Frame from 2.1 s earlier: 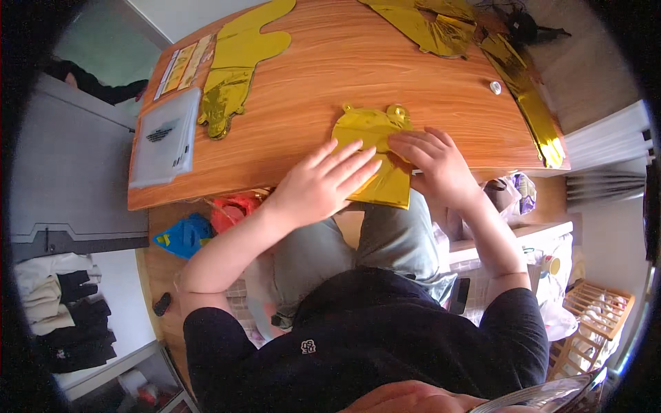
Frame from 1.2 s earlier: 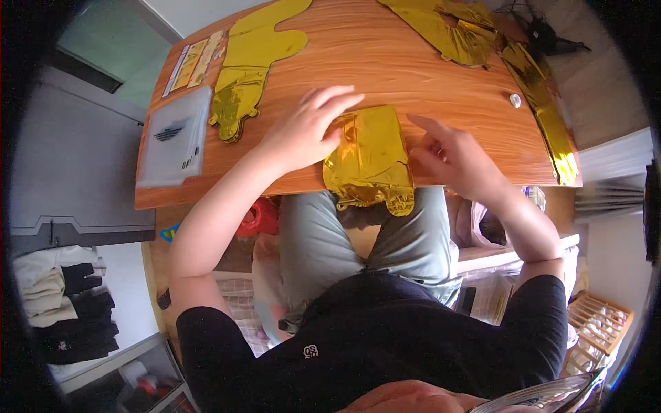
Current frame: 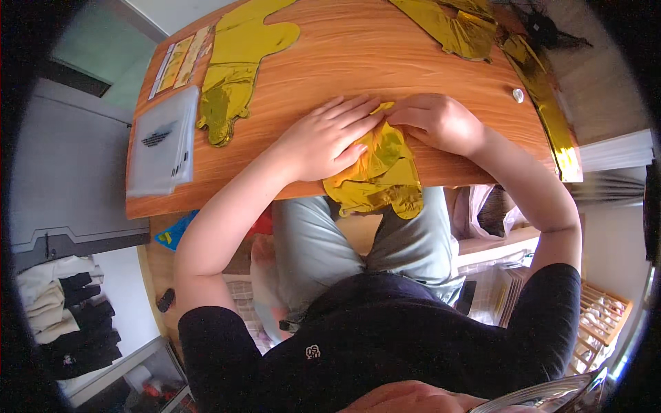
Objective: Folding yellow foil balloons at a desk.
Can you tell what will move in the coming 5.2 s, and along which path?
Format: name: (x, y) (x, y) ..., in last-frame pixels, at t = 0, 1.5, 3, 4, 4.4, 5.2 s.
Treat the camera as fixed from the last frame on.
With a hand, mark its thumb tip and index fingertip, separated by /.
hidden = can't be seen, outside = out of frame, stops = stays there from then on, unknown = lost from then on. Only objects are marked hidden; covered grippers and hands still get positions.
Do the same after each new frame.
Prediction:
folded gold foil balloon: (376, 165) (376, 165) (368, 163) (375, 170) (376, 161) (381, 146)
left hand: (361, 146)/(378, 111) (363, 148)/(381, 113) (373, 130)/(392, 104) (382, 160)/(401, 109) (370, 172)/(385, 126) (374, 173)/(395, 112)
right hand: (404, 128)/(394, 119) (412, 140)/(399, 133) (409, 141)/(400, 130) (418, 165)/(404, 149) (415, 171)/(398, 155) (424, 153)/(407, 139)

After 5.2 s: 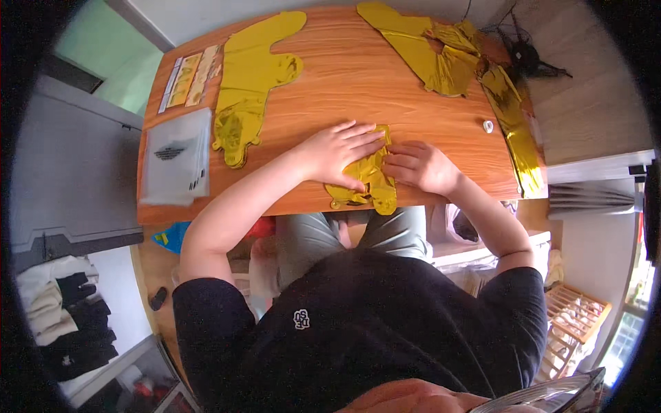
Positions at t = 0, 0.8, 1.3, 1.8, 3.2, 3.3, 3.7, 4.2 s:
folded gold foil balloon: (368, 170) (357, 167) (359, 165) (359, 157) (354, 159) (354, 159) (359, 165) (364, 168)
left hand: (361, 192)/(381, 141) (359, 160)/(372, 130) (347, 208)/(354, 167) (354, 195)/(356, 165) (337, 197)/(333, 188) (334, 200)/(335, 190) (350, 155)/(354, 121) (356, 173)/(358, 133)
right hand: (402, 177)/(389, 166) (388, 171)/(382, 159) (392, 175)/(382, 164) (386, 172)/(383, 161) (381, 173)/(383, 163) (382, 173)/(383, 163) (383, 175)/(382, 162) (394, 178)/(386, 166)

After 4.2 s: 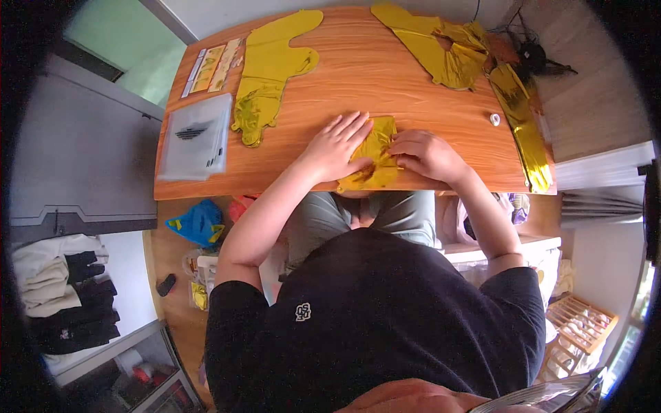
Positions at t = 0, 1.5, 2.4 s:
folded gold foil balloon: (373, 154) (375, 158) (381, 169)
left hand: (366, 159)/(369, 121) (367, 166)/(368, 141) (374, 166)/(388, 133)
right hand: (402, 163)/(394, 152) (387, 162)/(389, 147) (391, 179)/(393, 149)

